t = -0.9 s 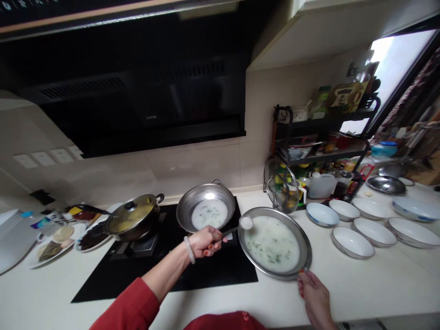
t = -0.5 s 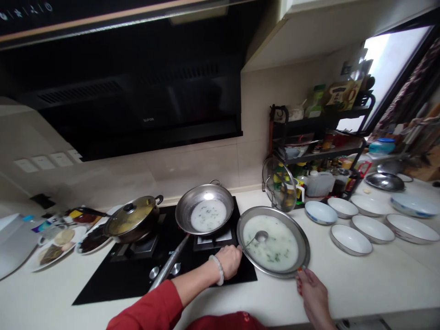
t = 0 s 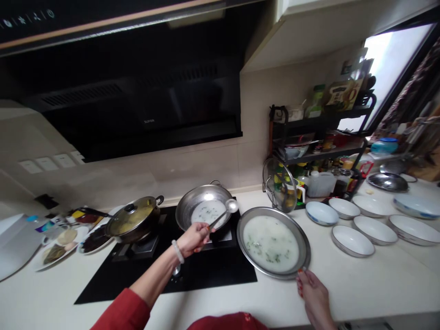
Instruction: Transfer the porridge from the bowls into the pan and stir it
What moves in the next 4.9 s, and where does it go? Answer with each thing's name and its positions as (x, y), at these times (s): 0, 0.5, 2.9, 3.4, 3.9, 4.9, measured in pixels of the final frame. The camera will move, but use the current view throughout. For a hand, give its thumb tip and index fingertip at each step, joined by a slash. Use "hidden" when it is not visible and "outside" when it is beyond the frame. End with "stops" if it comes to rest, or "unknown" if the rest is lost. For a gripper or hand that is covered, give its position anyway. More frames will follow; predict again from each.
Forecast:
metal ladle: (221, 215) (196, 224) (270, 250) (283, 250) (283, 237) (232, 221)
left hand: (214, 227)/(214, 232) (192, 234)/(191, 235) (261, 263)/(263, 271) (278, 306)/(275, 306) (177, 242)/(181, 250) (190, 267)/(187, 263)
right hand: (296, 269)/(301, 270) (296, 270)/(302, 270) (287, 266)/(283, 267) (276, 273)/(272, 273) (275, 256)/(277, 253) (238, 241)/(239, 242)

